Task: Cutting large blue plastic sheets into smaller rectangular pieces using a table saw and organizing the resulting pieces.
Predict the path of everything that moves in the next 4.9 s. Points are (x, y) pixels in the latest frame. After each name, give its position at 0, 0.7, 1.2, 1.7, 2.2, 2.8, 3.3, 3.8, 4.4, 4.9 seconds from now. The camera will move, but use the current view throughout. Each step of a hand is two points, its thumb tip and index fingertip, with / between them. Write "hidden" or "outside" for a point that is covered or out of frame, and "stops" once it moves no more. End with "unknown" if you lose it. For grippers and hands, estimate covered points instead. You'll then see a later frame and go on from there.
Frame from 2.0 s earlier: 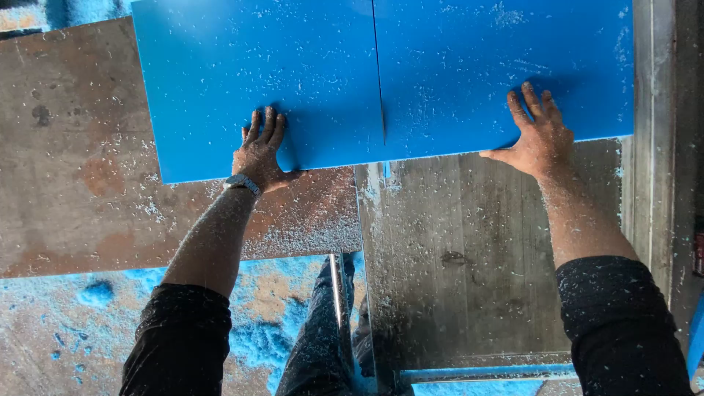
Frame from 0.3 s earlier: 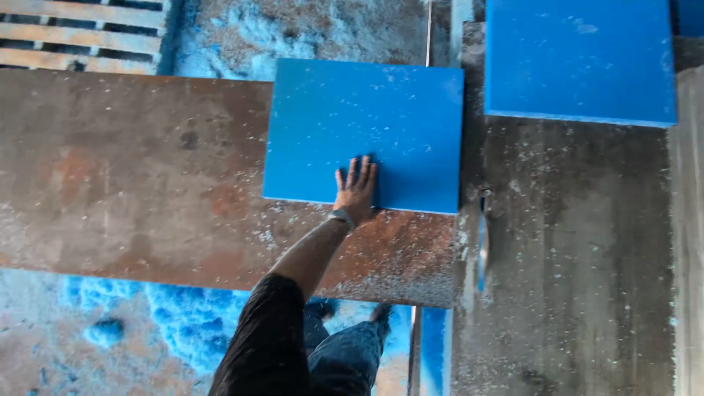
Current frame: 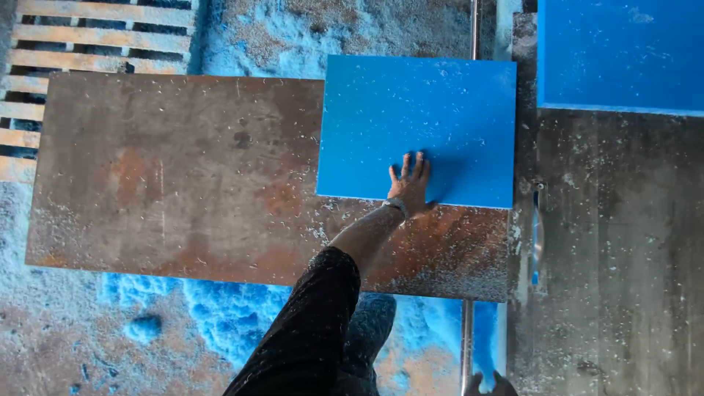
blue plastic sheet: (418, 132) (425, 148) (390, 165) (337, 210) (300, 300) outside outside outside outside (607, 360)
rusty metal sliding table: (269, 181) (253, 155) stops
left hand: (437, 206)/(426, 161) (343, 66)/(328, 69) (288, 104)/(284, 114) (255, 253)/(269, 262) (235, 369)/(247, 379) outside outside outside outside (522, 366)/(486, 360)
right hand: (472, 379)/(487, 374) (370, 269)/(376, 273) (371, 239)/(390, 234) (357, 269)/(356, 272) (422, 302)/(407, 291) outside outside outside outside outside

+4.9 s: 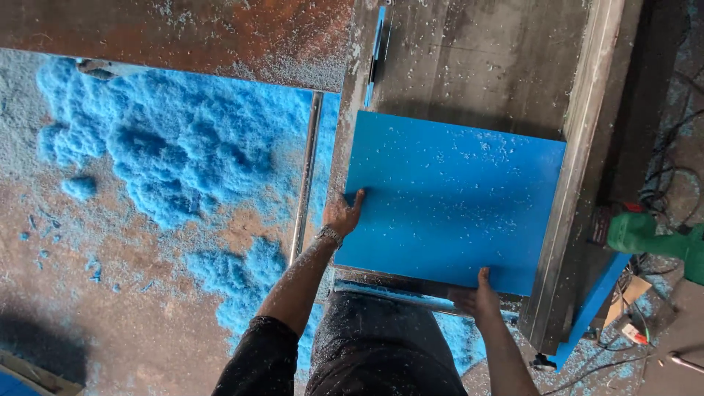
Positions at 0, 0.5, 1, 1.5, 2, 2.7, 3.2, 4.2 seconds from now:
blue plastic sheet: (449, 202) (448, 194) (447, 197) (425, 195) stops
rusty metal sliding table: (176, 31) (176, 31) (176, 31) (176, 31) (176, 31) outside outside outside
left hand: (360, 194)/(339, 196) (371, 191)/(367, 190) (355, 221)/(341, 200) (271, 259)/(273, 253) (218, 136)/(205, 98) (212, 43)/(214, 12) outside outside
right hand: (485, 268)/(467, 280) (488, 261)/(467, 282) (492, 263)/(470, 281) (397, 321)/(385, 324) (295, 271)/(296, 281) (272, 155)/(271, 169) (272, 56)/(271, 78) outside

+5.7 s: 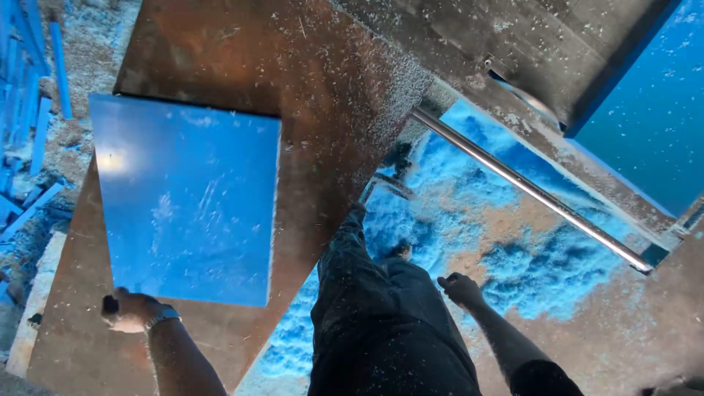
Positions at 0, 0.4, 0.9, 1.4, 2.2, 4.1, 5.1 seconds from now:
blue plastic sheet: (187, 200) (167, 303) (137, 277) (137, 277) (137, 277) (137, 277) hidden
left hand: (117, 289)/(124, 288) (267, 261)/(234, 253) (359, 249)/(352, 242) (377, 203)/(363, 186) (365, 195)/(361, 194) (228, 330)/(211, 324) (621, 299)/(609, 291)
right hand: (438, 280)/(446, 286) (446, 275)/(446, 279) (479, 316)/(477, 322) (433, 348)/(433, 355) (427, 344)/(425, 349) (425, 284)/(430, 285) (634, 335)/(613, 339)

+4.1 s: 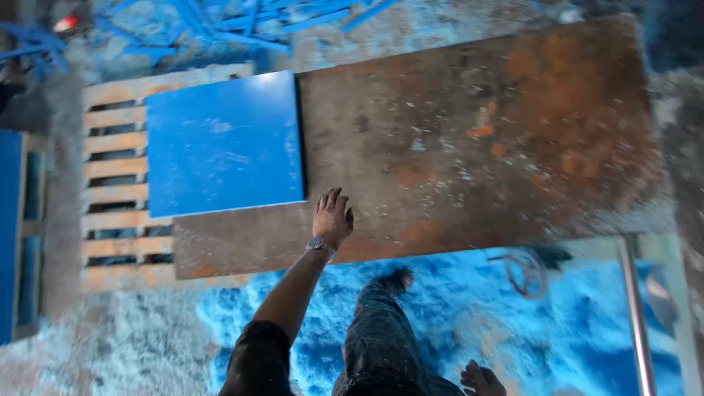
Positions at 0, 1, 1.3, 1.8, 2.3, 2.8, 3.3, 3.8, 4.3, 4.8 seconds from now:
left hand: (349, 214)/(346, 197) outside outside outside outside outside outside outside outside outside
right hand: (474, 363)/(469, 371) outside outside outside outside outside outside outside outside outside

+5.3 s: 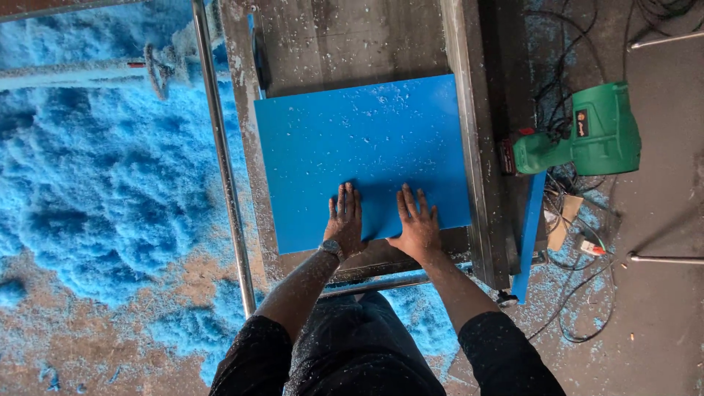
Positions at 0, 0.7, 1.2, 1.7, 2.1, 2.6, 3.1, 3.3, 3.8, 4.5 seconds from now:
blue plastic sheet: (363, 163) (367, 155) (367, 146) (365, 138) (362, 128) (361, 117) (361, 104) (362, 99) (361, 82) (356, 58)
left hand: (367, 244)/(353, 191) (369, 235)/(354, 184) (373, 230)/(355, 176) (373, 223)/(354, 166) (369, 213)/(354, 158) (370, 203)/(359, 148) (367, 193)/(357, 137) (367, 188)/(357, 132) (367, 177)/(357, 116) (364, 153)/(354, 92)
right hand: (388, 239)/(400, 193) (387, 233)/(399, 185) (387, 225)/(399, 177) (385, 217)/(397, 169) (383, 209)/(396, 159) (383, 199)/(396, 149) (381, 187)/(393, 138) (381, 182)/(394, 132) (380, 168)/(393, 117) (377, 145)/(391, 93)

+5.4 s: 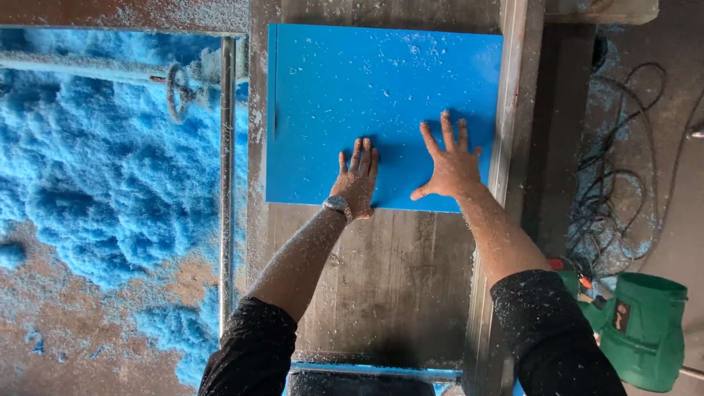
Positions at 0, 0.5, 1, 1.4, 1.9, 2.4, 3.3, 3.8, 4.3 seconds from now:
blue plastic sheet: (382, 118) (382, 101) (383, 74) (381, 60) (382, 31) outside outside stops
left hand: (368, 213)/(371, 149) (370, 204)/(371, 134) (371, 185)/(373, 115) (372, 174)/(374, 101) (373, 140)/(376, 65) (377, 60)/outside (331, 357)/(334, 345) outside outside/(129, 392)
right hand: (413, 204)/(420, 127) (414, 186)/(422, 108) (417, 164)/(426, 88) (418, 152)/(427, 75) (400, 190)/(424, 162) (406, 244)/(423, 219) (405, 252)/(418, 231) (369, 309)/(396, 294) (347, 310)/(382, 314)

